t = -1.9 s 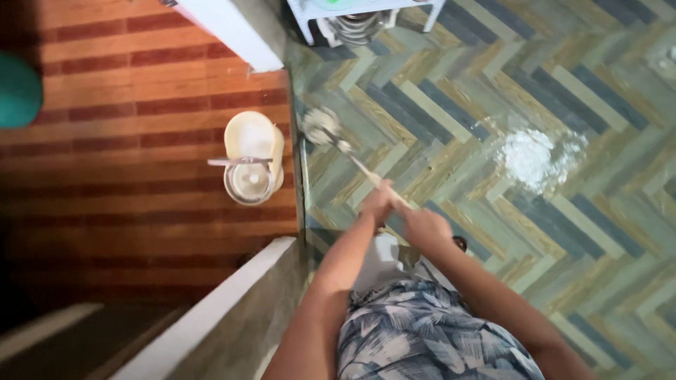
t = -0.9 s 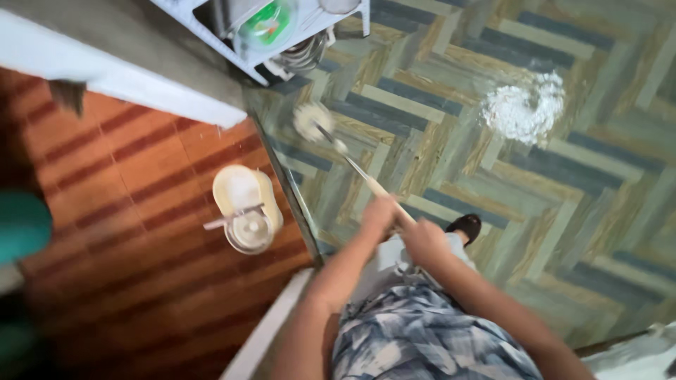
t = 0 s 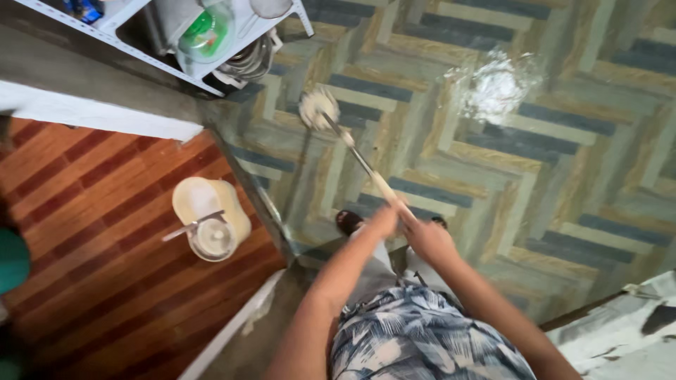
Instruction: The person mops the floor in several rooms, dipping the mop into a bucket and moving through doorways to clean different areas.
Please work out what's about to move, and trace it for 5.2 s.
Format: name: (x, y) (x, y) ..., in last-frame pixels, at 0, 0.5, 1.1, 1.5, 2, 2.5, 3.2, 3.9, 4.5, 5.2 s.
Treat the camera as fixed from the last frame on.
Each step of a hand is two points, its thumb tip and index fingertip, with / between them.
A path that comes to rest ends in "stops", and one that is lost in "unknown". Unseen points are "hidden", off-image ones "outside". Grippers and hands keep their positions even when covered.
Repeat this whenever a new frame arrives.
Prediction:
spin mop with beige handle: (364, 165) (403, 162) (471, 219) (428, 155) (415, 95) (527, 156) (424, 176) (353, 233) (406, 226) (400, 241)
left hand: (403, 203)/(407, 199) (431, 217)/(424, 190) (495, 279)/(501, 258) (441, 205)/(450, 185) (429, 167)/(432, 130) (535, 204)/(538, 196) (459, 200)/(453, 183) (377, 247)/(370, 245) (431, 255)/(426, 242) (421, 241)/(417, 245)
right hand: (407, 230)/(404, 209) (438, 210)/(436, 202) (518, 301)/(516, 275) (457, 224)/(457, 200) (446, 152)/(445, 140) (561, 231)/(567, 209) (498, 228)/(483, 207) (403, 293)/(389, 267) (439, 303)/(436, 280) (464, 297)/(447, 277)

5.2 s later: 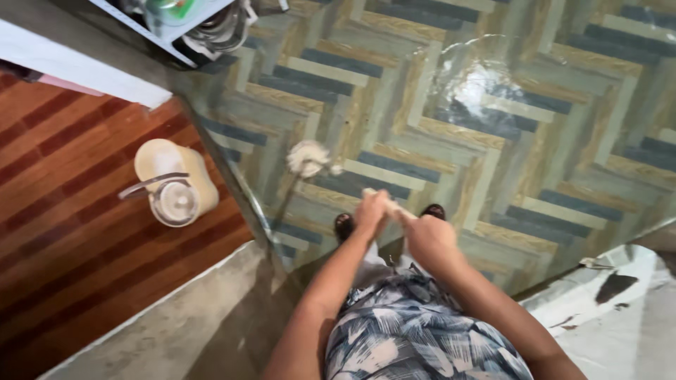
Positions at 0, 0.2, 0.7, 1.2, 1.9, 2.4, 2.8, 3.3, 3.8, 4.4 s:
spin mop with beige handle: (359, 188) (432, 161) (393, 196) (468, 169) (400, 78) (457, 124) (458, 60) (462, 160) (460, 180) (404, 171)
left hand: (382, 193)/(380, 201) (453, 187)/(450, 180) (429, 211)/(415, 204) (478, 183)/(485, 173) (418, 144)/(428, 112) (459, 192)/(470, 173) (444, 141)/(462, 116) (486, 208)/(483, 199) (492, 229)/(487, 213) (435, 209)/(433, 208)
right hand: (416, 231)/(401, 214) (478, 223)/(472, 199) (458, 234)/(437, 220) (528, 219)/(523, 199) (430, 136)/(428, 122) (477, 181)/(487, 171) (466, 130)/(470, 116) (525, 235)/(507, 204) (536, 251)/(511, 220) (462, 240)/(445, 216)

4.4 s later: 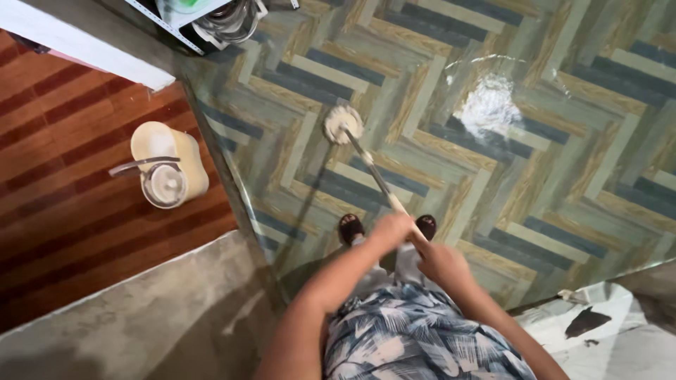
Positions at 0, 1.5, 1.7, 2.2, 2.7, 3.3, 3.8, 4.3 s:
spin mop with beige handle: (383, 186) (313, 212) (290, 192) (414, 193) (387, 240) (444, 231) (407, 261) (283, 256)
left hand: (410, 227)/(409, 226) (351, 236)/(349, 234) (322, 217)/(322, 211) (439, 218)/(434, 209) (410, 243)/(408, 245) (484, 237)/(474, 238) (444, 269)/(434, 267) (311, 232)/(308, 232)
right hand: (426, 262)/(414, 237) (354, 272)/(346, 251) (333, 250)/(324, 237) (452, 259)/(446, 239) (445, 291)/(426, 278) (526, 281)/(495, 263) (465, 306)/(445, 288) (273, 302)/(277, 278)

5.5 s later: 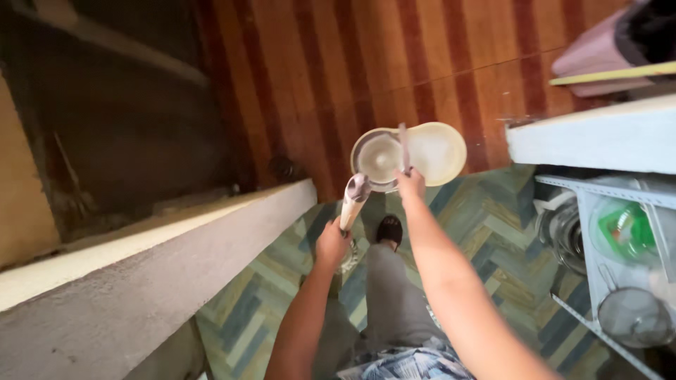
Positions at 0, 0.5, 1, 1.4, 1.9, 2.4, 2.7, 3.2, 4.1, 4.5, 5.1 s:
spin mop with beige handle: (348, 220) (330, 276) outside outside outside outside outside outside outside outside outside
beige mop bucket with spinner: (409, 156) (401, 198) (367, 277) (307, 347) outside outside outside outside outside stops
left hand: (349, 233)/(343, 221) (339, 274)/(331, 265) (308, 378)/(306, 375) outside outside outside outside outside outside outside outside
right hand: (392, 172)/(401, 171) (400, 204)/(409, 217) (367, 286)/(373, 291) (293, 362)/(304, 361) outside outside outside outside outside outside outside

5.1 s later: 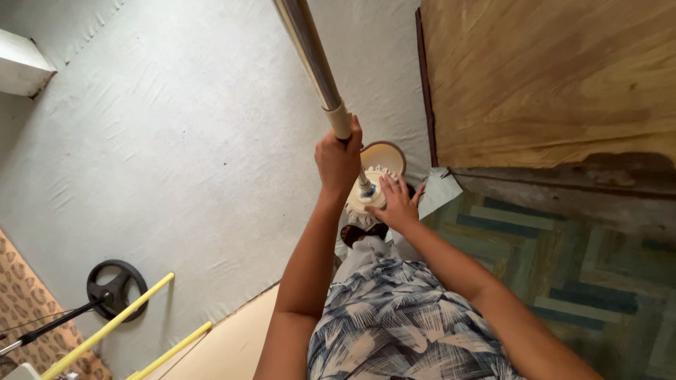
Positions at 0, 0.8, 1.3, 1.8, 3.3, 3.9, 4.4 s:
spin mop with beige handle: (336, 114) (365, 116) (370, 132) (400, 155) (402, 167) (402, 169) (391, 167)
left hand: (355, 119)/(356, 140) (396, 129)/(393, 124) (391, 153)/(389, 150) (392, 184)/(392, 146) (404, 178)/(403, 154) (392, 181)/(386, 161) (389, 166)/(389, 158)
right hand: (367, 210)/(383, 178) (387, 112)/(372, 117) (393, 137)/(384, 93) (375, 156)/(380, 155) (425, 153)/(405, 151) (395, 157)/(401, 166) (381, 157)/(383, 166)

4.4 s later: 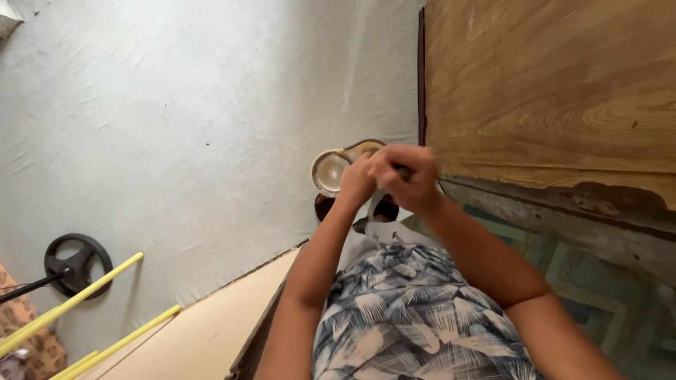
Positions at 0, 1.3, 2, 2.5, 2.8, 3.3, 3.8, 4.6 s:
spin mop with beige handle: (384, 169) (397, 178) (394, 175) (387, 174) (379, 166) (379, 163) (355, 144) (332, 137)
left hand: (381, 166)/(381, 158) (390, 176)/(393, 160) (385, 178)/(385, 160) (380, 181)/(381, 161) (366, 200)/(358, 183) (385, 167)/(379, 152) (372, 158)/(366, 154) (366, 146)/(363, 145)
right hand: (380, 161)/(380, 170) (404, 179)/(401, 186) (399, 183)/(398, 190) (388, 172)/(386, 176) (378, 169)/(380, 174) (369, 162)/(369, 156) (371, 167)/(369, 148) (378, 177)/(378, 162)

